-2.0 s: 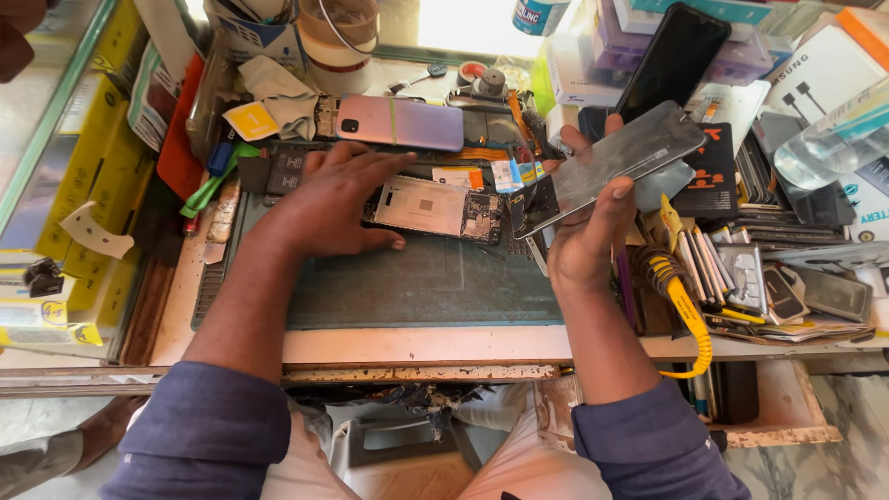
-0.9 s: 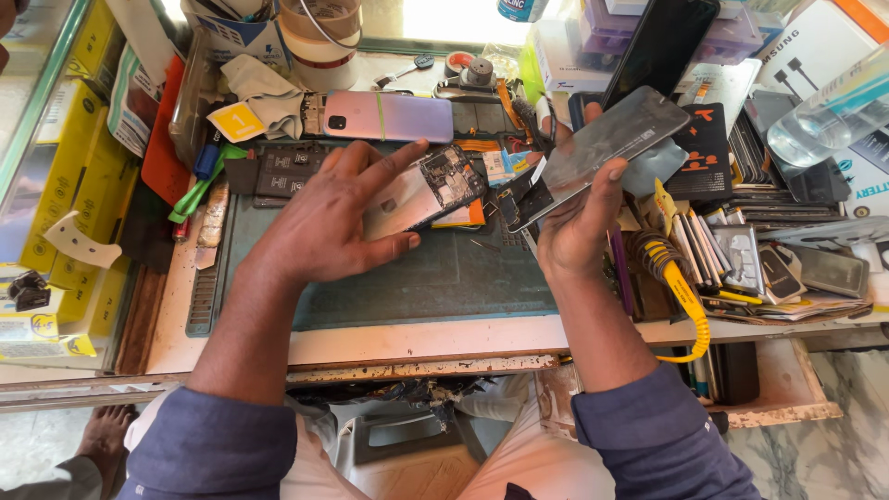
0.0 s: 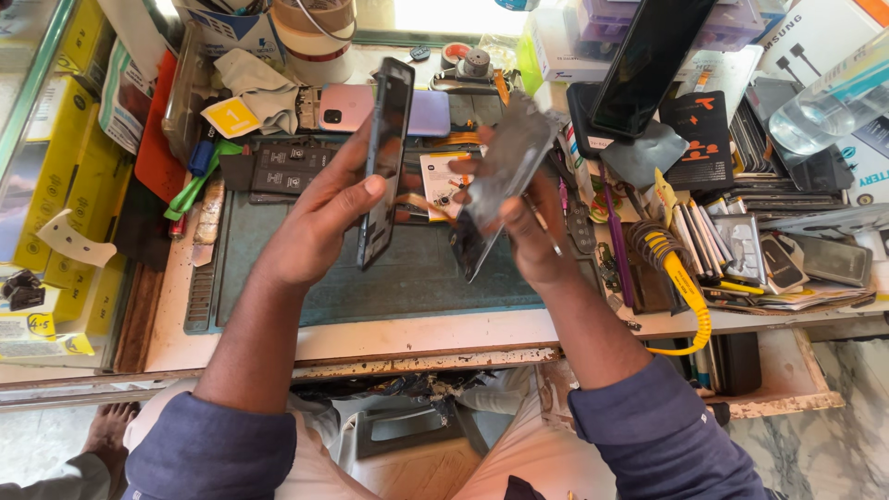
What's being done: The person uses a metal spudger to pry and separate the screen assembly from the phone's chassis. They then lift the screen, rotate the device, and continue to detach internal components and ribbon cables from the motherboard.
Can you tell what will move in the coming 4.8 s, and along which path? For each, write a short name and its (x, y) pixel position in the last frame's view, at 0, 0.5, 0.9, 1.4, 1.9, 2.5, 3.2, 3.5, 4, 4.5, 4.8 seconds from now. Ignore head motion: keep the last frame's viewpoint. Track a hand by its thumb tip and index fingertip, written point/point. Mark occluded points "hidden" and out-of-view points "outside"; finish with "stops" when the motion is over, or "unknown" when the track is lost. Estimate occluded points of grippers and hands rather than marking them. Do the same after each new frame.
phone chassis with motherboard: (385, 161) (356, 138) (372, 142) (418, 169) (419, 174) (429, 180) (440, 185) stops
phone screen panel: (503, 183) (470, 206) (472, 205) (483, 198) (458, 209) (481, 189) (471, 189) stops
metal spudger: (546, 231) (515, 238) (515, 237) (522, 232) (505, 239) (519, 226) (511, 228) stops
left hand: (380, 184)/(389, 109) (360, 172)/(352, 87) (384, 185)/(355, 90) (430, 213)/(398, 110) (429, 225)/(404, 116) (436, 227)/(417, 123) (450, 235)/(423, 128) (449, 239)/(427, 132) (451, 236)/(429, 127) (445, 237)/(428, 129) (452, 239)/(433, 129)
right hand: (511, 210)/(489, 130) (475, 251)/(452, 163) (471, 249)/(458, 159) (486, 247)/(467, 154) (451, 264)/(454, 160) (473, 233)/(475, 144) (457, 239)/(473, 142) (455, 239)/(469, 142) (464, 239)/(472, 142) stops

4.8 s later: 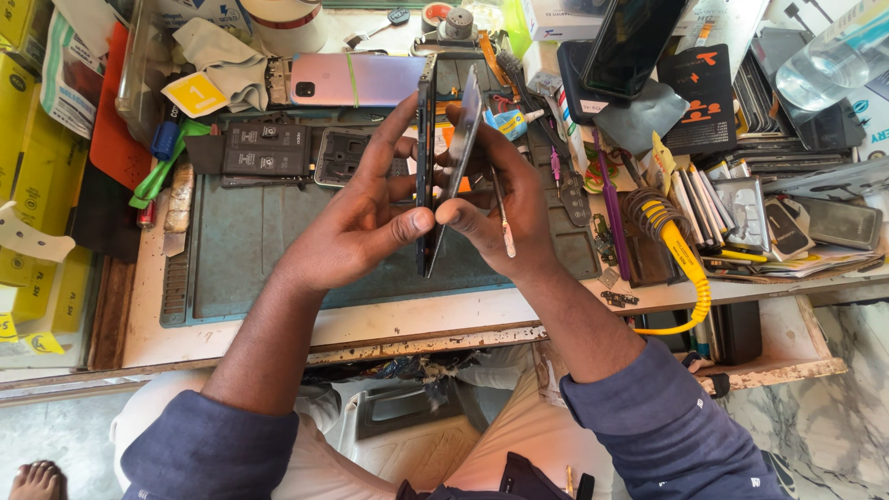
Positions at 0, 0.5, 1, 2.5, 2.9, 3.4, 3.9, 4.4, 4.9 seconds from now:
phone chassis with motherboard: (425, 164) (439, 172) (444, 178) (380, 139) (411, 192) (372, 236) (374, 230) (401, 222) (444, 147)
metal spudger: (501, 206) (495, 200) (495, 191) (460, 212) (518, 190) (494, 200) (494, 192) (511, 180) (556, 153)
left hand: (436, 220)/(412, 97) (447, 241)/(430, 107) (457, 250)/(436, 111) (413, 185)/(348, 70) (394, 255)/(419, 137) (323, 194)/(341, 211) (340, 217)/(353, 203) (366, 205)/(378, 192) (403, 190)/(358, 123)
right hand: (450, 220)/(458, 112) (439, 217)/(457, 117) (450, 220)/(458, 125) (425, 263)/(409, 177) (467, 158)/(449, 140) (440, 185)/(428, 170) (443, 180)/(434, 163) (452, 169)/(443, 145) (512, 124)/(514, 103)

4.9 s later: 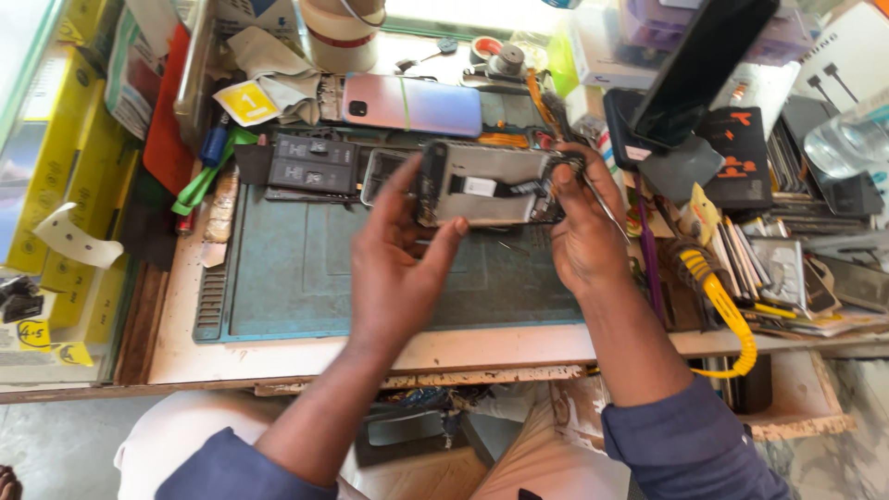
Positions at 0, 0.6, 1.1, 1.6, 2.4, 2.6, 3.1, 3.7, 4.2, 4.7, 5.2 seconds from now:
phone chassis with motherboard: (497, 185) (491, 190) (500, 189) (498, 191) (473, 211) (474, 232) (478, 253) (478, 261) stops
metal spudger: (600, 200) (596, 205) (601, 200) (608, 211) (581, 211) (574, 219) (565, 229) (561, 238) (561, 241) (552, 233) (553, 235)
left hand: (459, 224)/(420, 156) (442, 216)/(423, 159) (441, 215)/(427, 153) (432, 217)/(421, 165) (432, 221)/(429, 184) (447, 247)/(444, 205) (468, 259)/(455, 257) (472, 243)/(474, 239) (472, 247)/(482, 240) (470, 258)/(477, 237) (473, 247)/(482, 233)
right hand: (561, 169)/(561, 149) (562, 173)/(559, 152) (570, 172)/(567, 152) (573, 175)/(574, 154) (542, 186)/(541, 151) (527, 193)/(527, 152) (510, 211)/(504, 167) (498, 223)/(499, 178) (499, 227)/(501, 177) (490, 233)/(495, 179) (488, 238)/(500, 180)

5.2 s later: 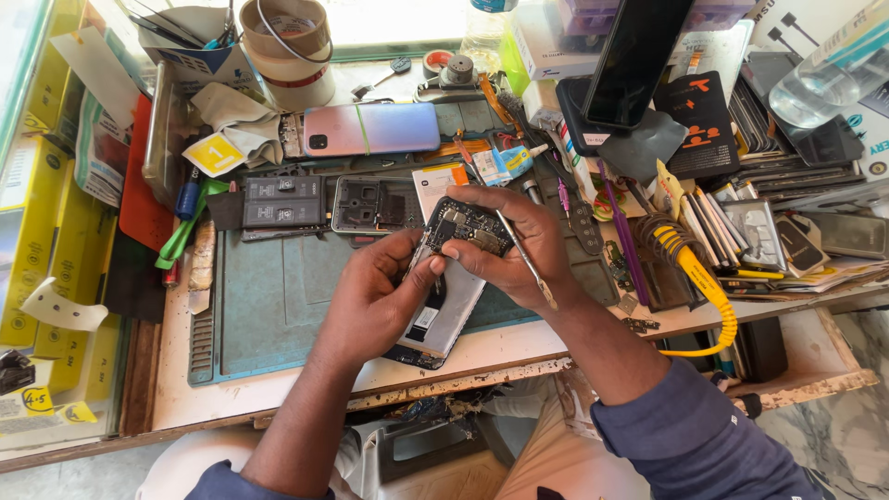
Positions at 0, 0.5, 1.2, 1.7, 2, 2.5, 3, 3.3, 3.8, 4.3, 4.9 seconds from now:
left hand: (441, 263)/(450, 246) (441, 261)/(452, 248) (437, 258)/(441, 261) (437, 257)/(430, 269) (435, 257)/(428, 262) (434, 254)/(432, 249) (440, 261)/(447, 232) (438, 263)/(447, 236) (444, 271)/(452, 244) (443, 265)/(453, 241) (438, 258)/(448, 248)

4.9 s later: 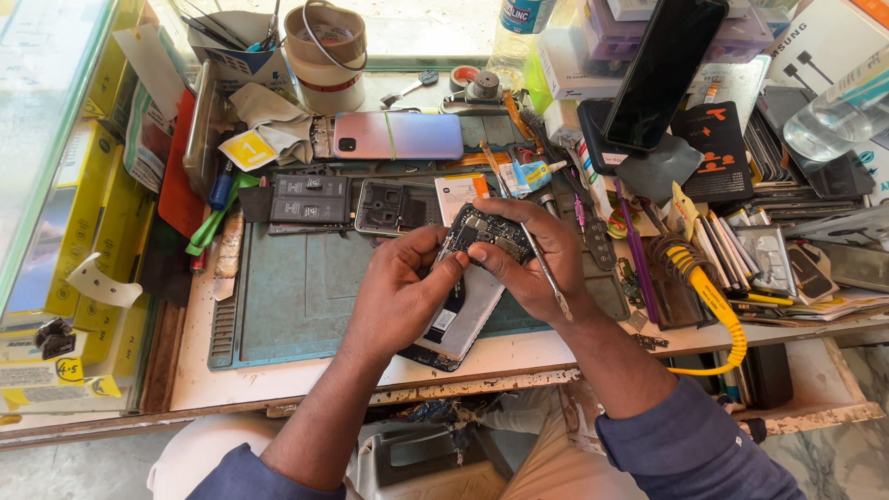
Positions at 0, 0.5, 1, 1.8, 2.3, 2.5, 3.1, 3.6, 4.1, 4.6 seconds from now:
phone chassis with motherboard: (463, 287) (464, 286) (467, 277) (472, 272) (417, 326) (418, 322) (435, 299) (431, 236) (453, 248) (454, 289)
metal spudger: (532, 243) (532, 237) (541, 238) (539, 238) (545, 243) (529, 245) (583, 230) (499, 263) (518, 257) (514, 294)
left hand: (461, 258)/(470, 250) (464, 255)/(472, 249) (463, 302)/(463, 226) (467, 250)/(453, 266) (434, 301)/(413, 292) (441, 301)/(427, 278) (448, 285)/(437, 262) (424, 219)/(418, 206) (444, 244)/(435, 223) (423, 275)/(406, 258)
right hand: (475, 256)/(481, 207) (475, 251)/(482, 203) (480, 240)/(486, 195) (479, 237)/(486, 191) (502, 215)/(490, 189) (493, 223)/(478, 201) (553, 196)/(536, 177) (447, 261)/(456, 204) (464, 253)/(464, 191) (461, 295)/(438, 239)

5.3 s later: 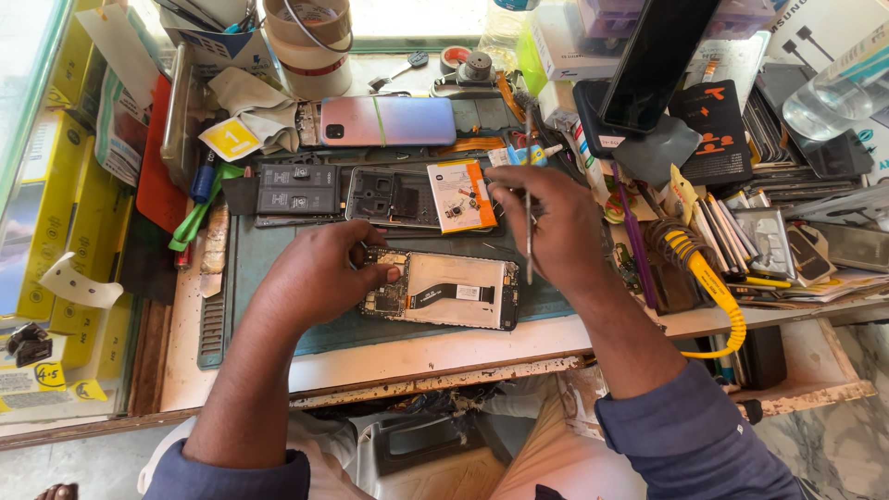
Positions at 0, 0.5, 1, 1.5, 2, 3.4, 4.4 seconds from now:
metal spudger: (529, 215) (521, 216) (517, 223) (516, 221) (520, 213) (520, 199) (493, 231)
left hand: (397, 275)/(373, 247) (395, 277)/(380, 248) (378, 257)/(381, 250) (393, 262)/(391, 261) (388, 264)/(384, 262) (417, 323)/(422, 256) (436, 254)/(434, 257)
right hand: (497, 191)/(493, 172) (489, 202)/(487, 179) (487, 202)/(479, 186) (484, 199)/(478, 185) (488, 197)/(484, 178) (494, 199)/(490, 191) (455, 247)/(458, 232)

